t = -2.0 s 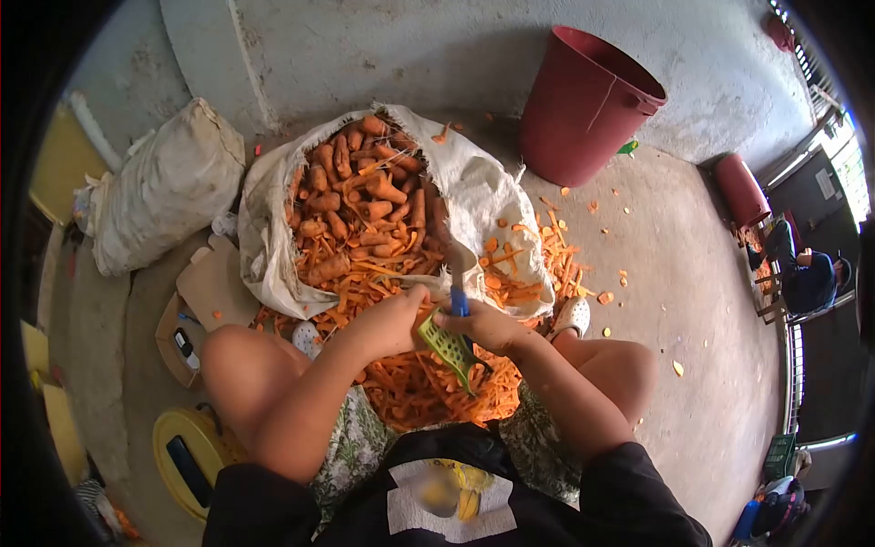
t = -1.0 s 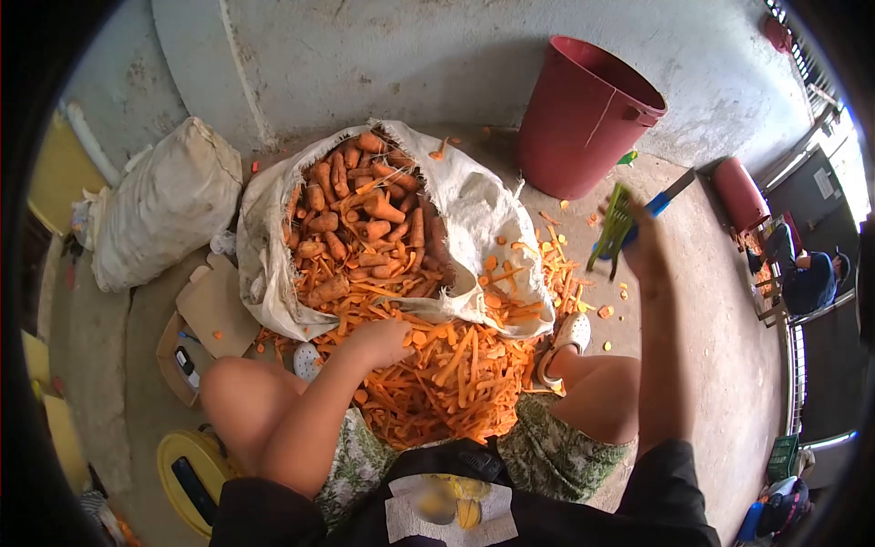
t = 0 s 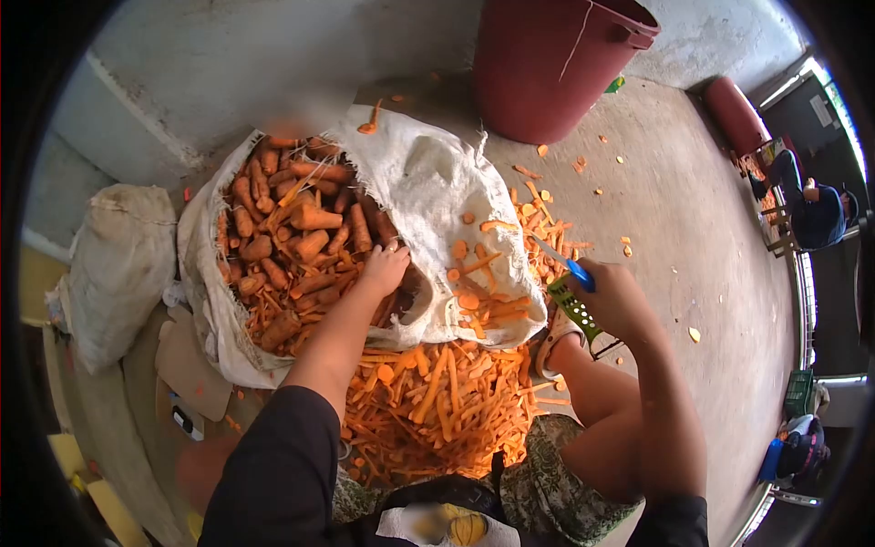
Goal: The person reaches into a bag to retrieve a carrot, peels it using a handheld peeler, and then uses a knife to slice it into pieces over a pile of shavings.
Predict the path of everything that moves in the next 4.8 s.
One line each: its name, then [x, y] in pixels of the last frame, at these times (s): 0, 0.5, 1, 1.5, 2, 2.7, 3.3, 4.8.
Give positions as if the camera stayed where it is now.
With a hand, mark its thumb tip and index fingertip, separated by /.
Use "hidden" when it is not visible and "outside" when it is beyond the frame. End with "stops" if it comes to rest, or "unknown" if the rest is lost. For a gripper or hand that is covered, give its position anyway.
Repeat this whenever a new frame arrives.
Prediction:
green handheld peeler: [576, 309] [588, 303] [510, 319] [385, 485] [442, 387] [391, 479] [440, 419] [374, 473]
blue-handled knife: [567, 264] [580, 259] [581, 246] [460, 443] [505, 360] [465, 434] [537, 383] [435, 435]
large thick carrot: hidden [401, 254] [390, 382] [374, 523] [409, 506] [401, 493] [386, 480] [388, 494]
left hand: [399, 264]/[400, 260] [406, 251]/[399, 240] [370, 344]/[410, 358] [354, 495]/[388, 499] [398, 485]/[432, 486] [383, 455]/[413, 471] [376, 457]/[410, 457] [375, 460]/[401, 468]
right hand: [570, 283]/[576, 277] [583, 274]/[590, 274] [531, 271]/[521, 285] [399, 454]/[396, 469] [475, 357]/[460, 366] [409, 446]/[411, 450] [481, 384]/[458, 400] [388, 439]/[392, 454]

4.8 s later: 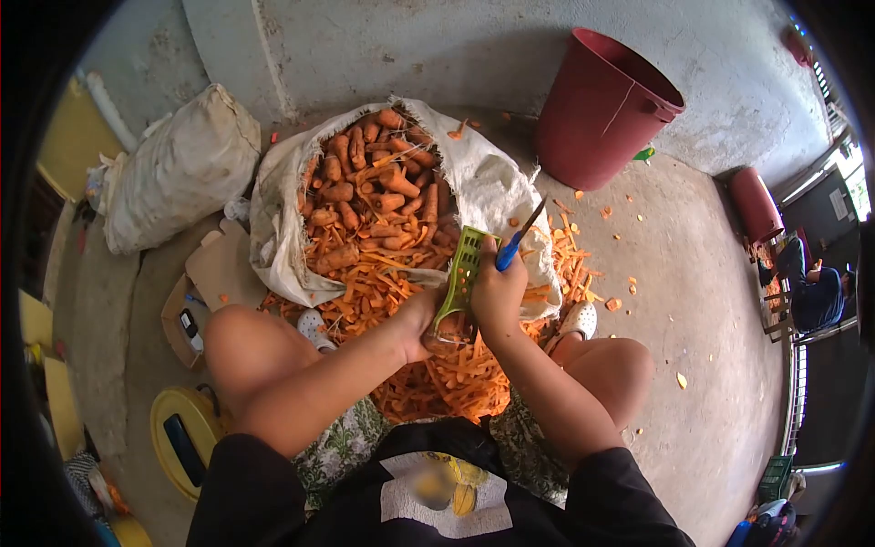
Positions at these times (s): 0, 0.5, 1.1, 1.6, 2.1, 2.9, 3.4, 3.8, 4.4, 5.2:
green handheld peeler: [461, 278] [528, 238] [461, 289] [530, 236] [468, 282] [469, 279] [467, 278] [544, 229] [463, 274] [467, 279]
blue-handled knife: [518, 239] [571, 231] [516, 251] [585, 221] [526, 244] [530, 244] [514, 247] [596, 215] [508, 244] [526, 241]
left hand: [453, 287]/[471, 295] [467, 292]/[478, 317] [452, 291]/[470, 306] [453, 276]/[470, 298] [452, 287]/[473, 297] [454, 287]/[476, 302] [454, 287]/[473, 299] [454, 290]/[473, 308] [455, 290]/[470, 301] [449, 290]/[473, 299]
right hand: [489, 238]/[481, 261] [553, 222]/[540, 236] [486, 251]/[479, 263] [556, 216]/[542, 231] [494, 243]/[489, 258] [496, 240]/[488, 249] [491, 243]/[488, 260] [572, 211]/[559, 222] [487, 239]/[485, 252] [496, 240]/[488, 256]

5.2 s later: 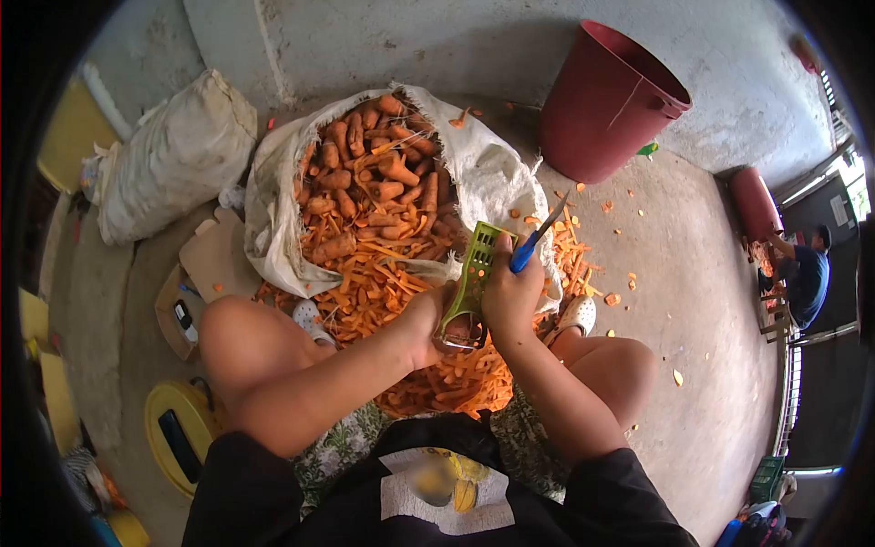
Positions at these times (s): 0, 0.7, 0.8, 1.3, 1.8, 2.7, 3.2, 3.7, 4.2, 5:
green handheld peeler: [473, 276] [553, 223] [524, 235] [497, 246] [503, 264] [480, 278] [476, 295] [489, 311] [497, 328] [511, 300]
blue-handled knife: [536, 238] [611, 213] [590, 215] [539, 229] [524, 223] [488, 251] [504, 221] [475, 259] [475, 294] [551, 232]
large thick carrot: [458, 325] [466, 323] [458, 319] [465, 325] [461, 283] [475, 336] [447, 254] [448, 276] [452, 281] [442, 290]
left hand: [452, 286]/[477, 296] [468, 289]/[484, 309] [464, 283]/[480, 304] [465, 290]/[486, 309] [471, 305]/[462, 284] [480, 341]/[492, 315] [437, 285]/[433, 251] [455, 309]/[455, 283] [455, 314]/[463, 286] [424, 306]/[430, 277]
right hand: [504, 236]/[495, 252] [592, 205]/[573, 217] [558, 207]/[541, 224] [524, 222]/[515, 235] [510, 228]/[514, 229] [483, 266]/[489, 276] [475, 240]/[463, 239] [484, 271]/[491, 258] [491, 294]/[492, 281] [510, 254]/[495, 262]

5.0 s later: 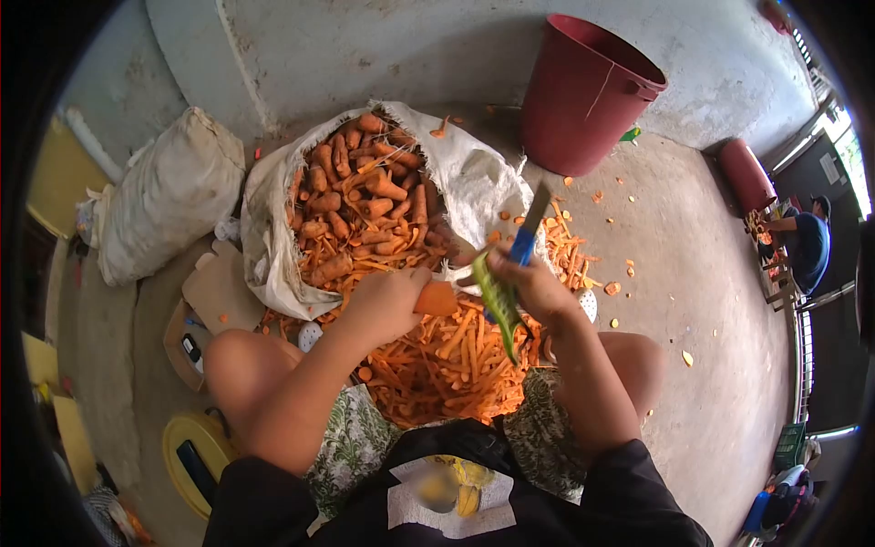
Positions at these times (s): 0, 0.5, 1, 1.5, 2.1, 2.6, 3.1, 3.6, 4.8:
green handheld peeler: [498, 301] [485, 370] [666, 98] [547, 267] [559, 253] [561, 230] [558, 229] [535, 227] [499, 246]
blue-handled knife: [529, 230] [448, 342] [703, 63] [540, 237] [549, 227] [563, 214] [561, 204] [588, 188] [541, 223]
large thick carrot: [432, 298] [518, 371] [622, 31] hidden hidden hidden hidden hidden hidden
tapered carrot: [418, 205] [418, 205] [418, 205] [418, 205] [418, 205] [422, 196] [449, 196] [475, 254] [467, 322]
left hand: [417, 315]/[419, 287] [399, 327]/[400, 291] [396, 321]/[393, 293] [404, 317]/[395, 305] [406, 221]/[402, 226] [431, 207]/[417, 198] [450, 184]/[453, 193] [474, 219]/[495, 233] [468, 283]/[491, 298]
right hand: [491, 257]/[479, 266] [457, 359]/[470, 353] [677, 67]/[677, 80] [542, 245]/[547, 246] [552, 235]/[556, 233] [563, 220]/[561, 212] [557, 212]/[562, 212] [556, 192]/[546, 212] [528, 216]/[515, 229]

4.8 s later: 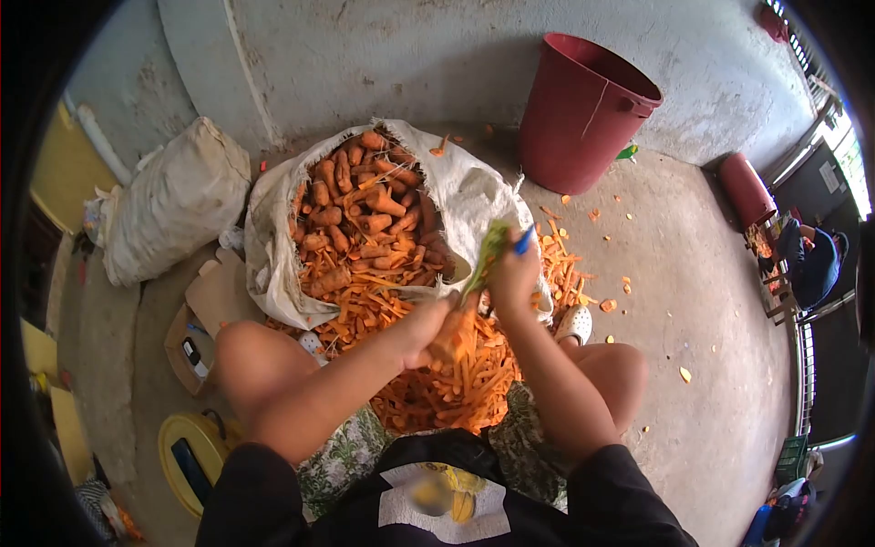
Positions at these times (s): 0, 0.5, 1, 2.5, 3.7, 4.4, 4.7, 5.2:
green handheld peeler: [485, 260] [463, 280] [491, 253] [464, 264] [455, 284] [525, 252] [482, 263] [515, 253]
blue-handled knife: [526, 238] [511, 244] [523, 238] [511, 238] [492, 250] [562, 246] [530, 232] [548, 238]
tapered carrot: [453, 332] [446, 336] [454, 340] [431, 294] [440, 319] [378, 264] [429, 310] [456, 348]
left hand: [454, 295]/[476, 309] [448, 297]/[470, 305] [459, 305]/[478, 324] [427, 261]/[447, 269] [441, 290]/[456, 299] [367, 248]/[384, 251] [423, 287]/[444, 297] [456, 317]/[469, 342]
right hand: [514, 231]/[501, 244] [489, 244]/[482, 261] [512, 236]/[503, 252] [493, 231]/[484, 250] [477, 251]/[475, 269] [547, 246]/[535, 252] [501, 237]/[489, 248] [537, 233]/[528, 249]

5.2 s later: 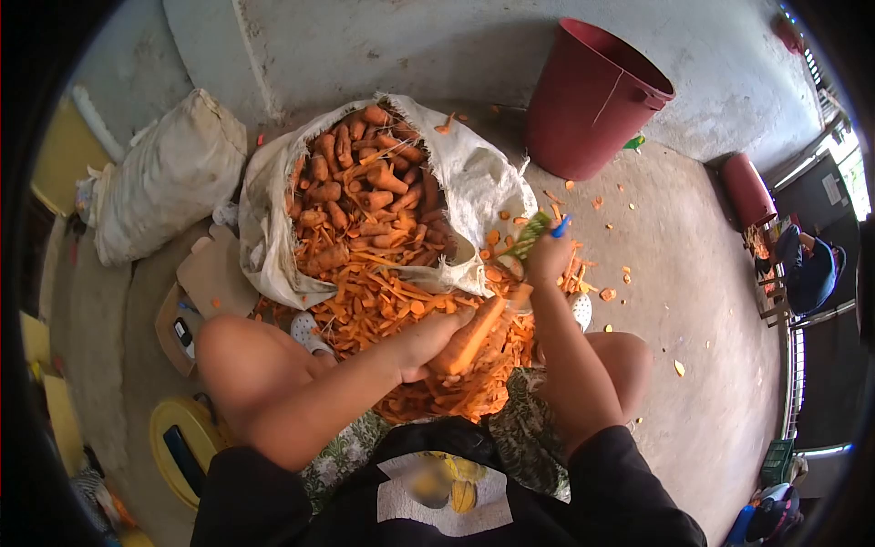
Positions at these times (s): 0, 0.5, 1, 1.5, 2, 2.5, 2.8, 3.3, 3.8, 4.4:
green handheld peeler: [526, 238] [454, 277] [526, 230] [448, 276] [516, 229] [462, 267] [524, 229] [475, 259] [451, 279] [472, 259]
blue-handled knife: [562, 224] [496, 239] [575, 210] [492, 239] [566, 209] [504, 236] [577, 206] [514, 230] [502, 236] [536, 220]
tapered carrot: [468, 336] [450, 329] [450, 321] [445, 327] [450, 319] [448, 333] [455, 324] [452, 329] [445, 327] [443, 325]
left hand: [469, 304]/[481, 330] [451, 295]/[471, 304] [456, 289]/[469, 316] [443, 292]/[459, 302] [448, 290]/[466, 313] [454, 301]/[471, 313] [455, 296]/[474, 314] [455, 300]/[476, 314] [443, 288]/[464, 298] [444, 287]/[464, 304]
right hand: [551, 218]/[541, 234] [474, 236]/[471, 255] [553, 208]/[539, 223] [470, 236]/[464, 249] [542, 206]/[526, 219] [486, 231]/[480, 245] [554, 204]/[535, 217] [504, 223]/[497, 238] [476, 235]/[465, 253] [501, 223]/[489, 242]

